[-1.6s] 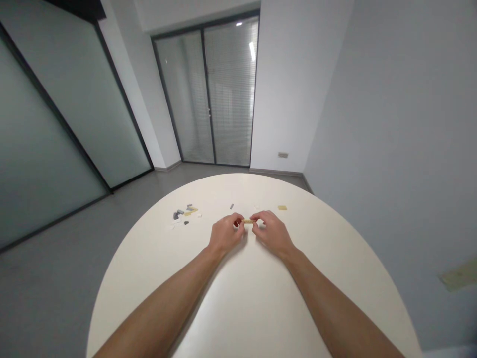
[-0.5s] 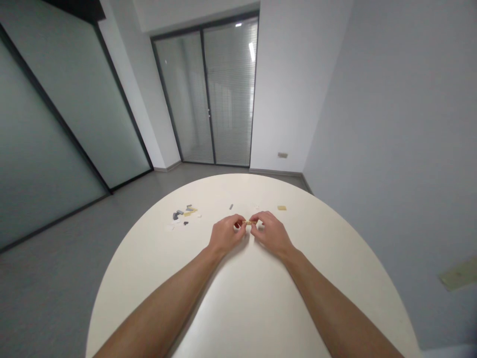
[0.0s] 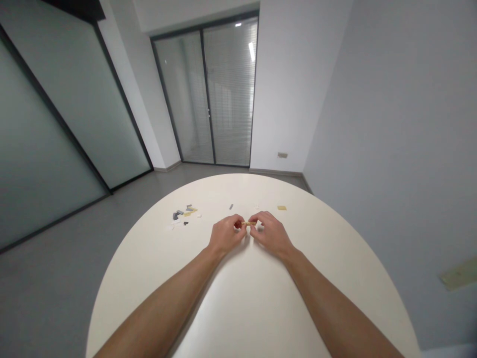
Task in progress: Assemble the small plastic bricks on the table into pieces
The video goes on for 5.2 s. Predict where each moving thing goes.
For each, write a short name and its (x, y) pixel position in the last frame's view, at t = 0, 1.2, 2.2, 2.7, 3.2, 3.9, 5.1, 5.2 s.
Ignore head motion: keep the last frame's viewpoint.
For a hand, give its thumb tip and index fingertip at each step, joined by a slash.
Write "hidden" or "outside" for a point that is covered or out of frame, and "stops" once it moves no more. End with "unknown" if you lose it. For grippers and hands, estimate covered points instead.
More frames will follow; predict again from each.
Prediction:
left hand: (244, 226)/(243, 226) (245, 224)/(249, 222) (239, 219)/(242, 215) (240, 219)/(244, 217) (243, 222)/(247, 217) (242, 221)/(247, 220) stops

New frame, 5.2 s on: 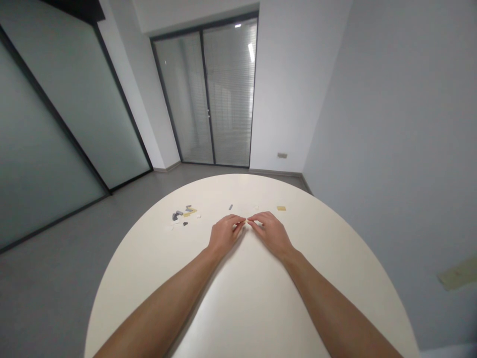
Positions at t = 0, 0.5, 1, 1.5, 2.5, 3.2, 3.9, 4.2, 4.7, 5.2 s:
long tan plastic brick: (247, 221) (247, 224) (247, 224) (247, 224) (247, 223) (248, 222) (251, 224) (257, 224) (273, 220) (274, 217)
right hand: (250, 222)/(248, 221) (251, 224)/(250, 224) (251, 225)/(249, 225) (251, 224)/(251, 224) (252, 223)/(251, 222) (251, 221)/(251, 219) (255, 218)/(251, 217) (262, 217)/(258, 215) (280, 215)/(275, 215) (274, 221)/(271, 220)

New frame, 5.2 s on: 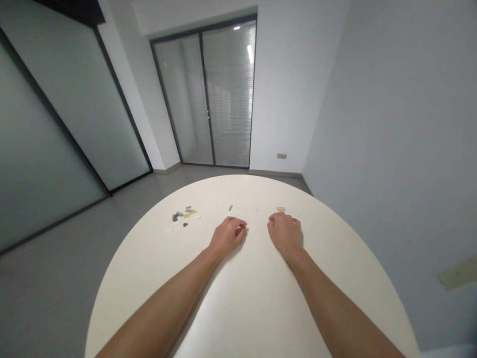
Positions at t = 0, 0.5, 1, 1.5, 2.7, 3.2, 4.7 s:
long tan plastic brick: (274, 218) (279, 214) (281, 212) (281, 212) hidden hidden (282, 211)
small white plastic brick: (199, 217) (199, 217) (199, 217) (199, 217) hidden (202, 215) (248, 221)
left hand: (244, 230)/(247, 228) (244, 229)/(247, 227) (245, 229)/(247, 227) (241, 226)/(243, 224) (213, 217)/(200, 212) (210, 223)/(212, 219) (246, 225)/(247, 222)
right hand: (274, 221)/(271, 221) (279, 220)/(278, 214) (278, 219)/(279, 210) (278, 219)/(280, 209) (270, 220)/(268, 211) (269, 221)/(267, 212) (251, 223)/(246, 219)

